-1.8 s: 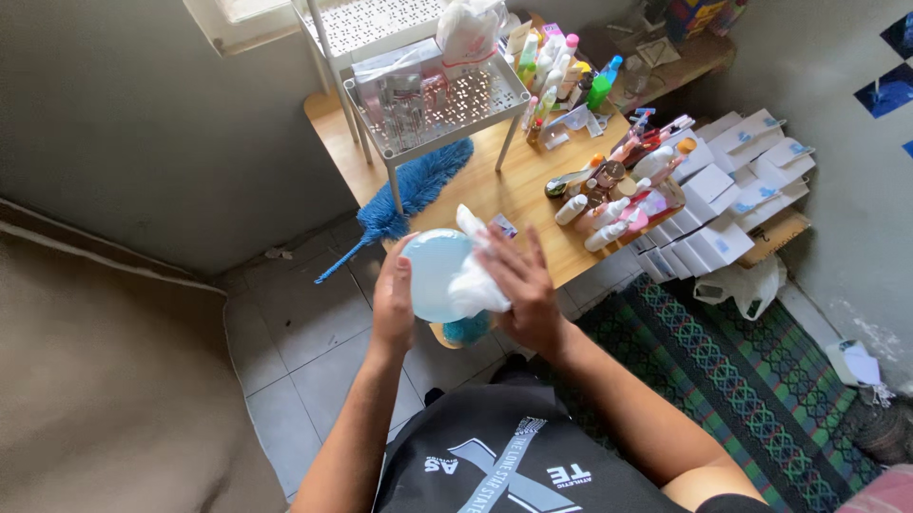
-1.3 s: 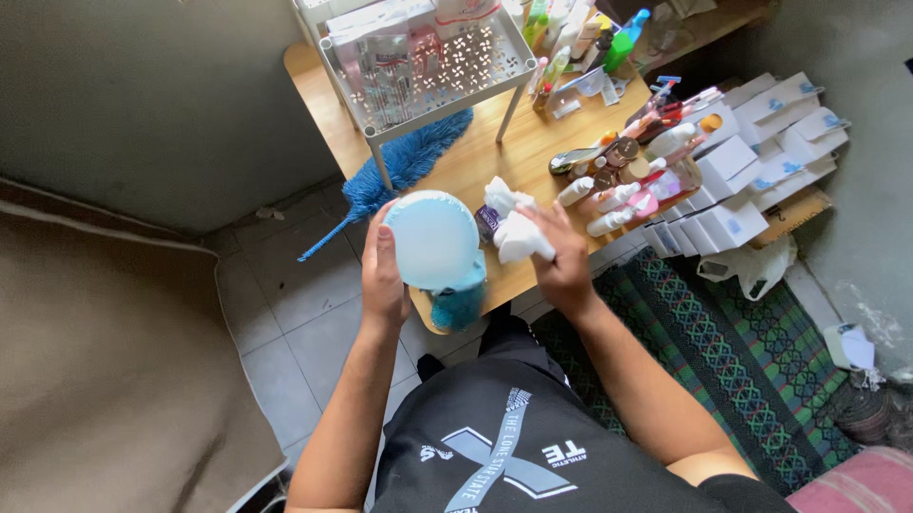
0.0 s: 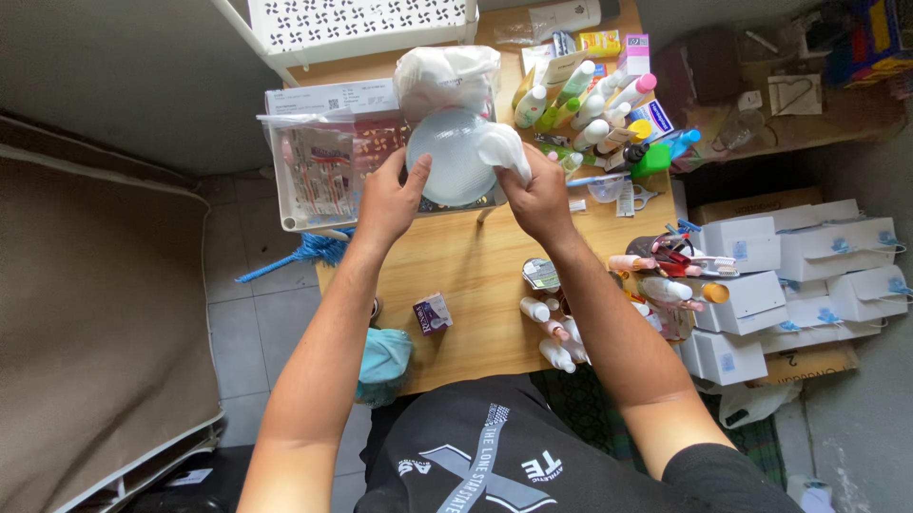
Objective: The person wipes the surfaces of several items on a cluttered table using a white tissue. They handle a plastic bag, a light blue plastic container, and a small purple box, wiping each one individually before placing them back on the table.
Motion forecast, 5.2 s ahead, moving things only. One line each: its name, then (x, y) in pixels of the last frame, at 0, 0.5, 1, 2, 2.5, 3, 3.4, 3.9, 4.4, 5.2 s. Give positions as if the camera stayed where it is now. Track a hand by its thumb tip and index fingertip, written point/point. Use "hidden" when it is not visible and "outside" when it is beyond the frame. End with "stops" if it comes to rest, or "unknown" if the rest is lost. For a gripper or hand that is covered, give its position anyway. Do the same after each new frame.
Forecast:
white tissue: (502, 148) (488, 141) (501, 206) (404, 308) (461, 291) (534, 240) (520, 215) (467, 243) (431, 270) (369, 407)
small purple box: (432, 313) (432, 313) (432, 313) (437, 311) (439, 309) (496, 269) (479, 266) (444, 287) (395, 321) (364, 351)
left hand: (429, 156)/(419, 147) (427, 152)/(406, 154) (304, 237)/(301, 219) (313, 335)/(323, 316) (346, 275)/(347, 246) (436, 178)/(418, 146) (463, 271)/(455, 226) (436, 297)/(418, 247) (379, 330)/(379, 282) (351, 359)/(373, 321)
right hand: (495, 161)/(492, 143) (482, 155)/(482, 132) (502, 219)/(505, 189) (425, 329)/(415, 283) (460, 316)/(487, 270) (520, 279)/(570, 217) (524, 238)/(511, 242) (480, 300)/(457, 254) (441, 313)/(430, 282) (387, 424)/(385, 391)

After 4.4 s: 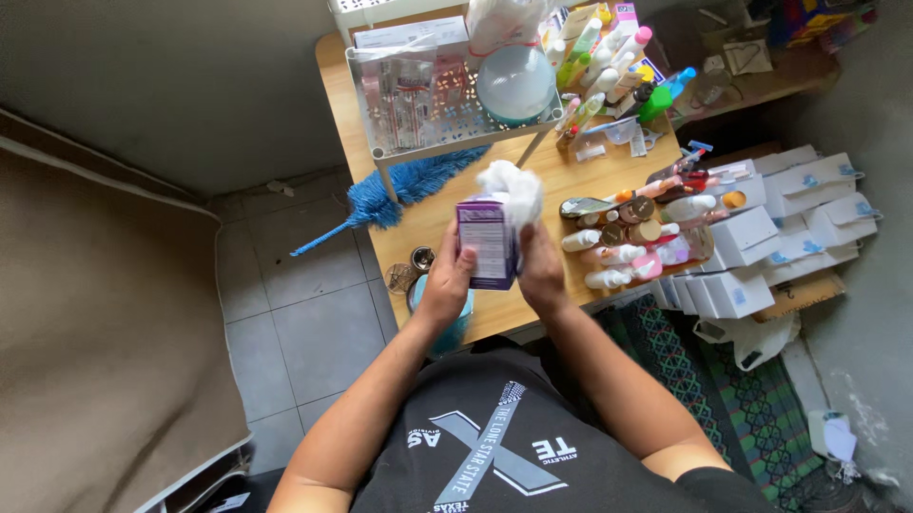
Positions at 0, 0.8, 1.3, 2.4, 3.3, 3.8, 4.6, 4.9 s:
white tissue: (514, 191) (484, 314) (570, 381) (664, 478) outside outside outside outside
small purple box: (485, 244) (463, 270) (534, 313) (582, 415) outside outside outside outside
left hand: (477, 248)/(465, 209) (453, 279)/(463, 247) (524, 330)/(514, 276) (592, 466)/(549, 393) outside outside outside outside
right hand: (530, 227)/(509, 207) (502, 329)/(502, 293) (589, 397)/(587, 370) (676, 498)/(658, 465) outside outside outside outside

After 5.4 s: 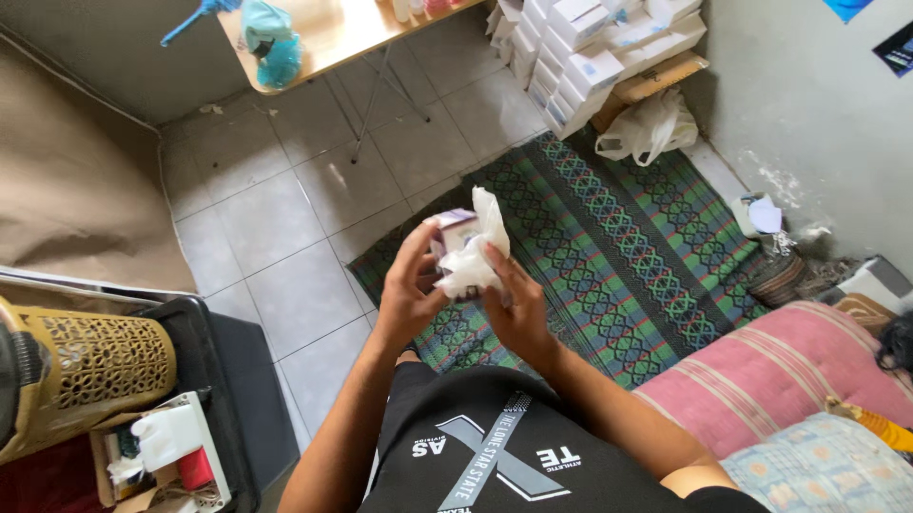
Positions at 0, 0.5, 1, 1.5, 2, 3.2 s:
white tissue: (475, 254) (445, 227) (401, 188) (350, 110) (333, 63) outside
small purple box: (455, 242) (416, 208) (350, 159) (314, 109) (277, 40) outside
left hand: (453, 282)/(432, 217) (425, 235)/(394, 185) (349, 179)/(309, 130) (306, 124)/(280, 83) (278, 60)/(253, 27) outside
right hand: (489, 282)/(487, 244) (452, 267)/(435, 247) (415, 206)/(393, 178) (345, 107)/(339, 79) (325, 68)/(321, 46) outside

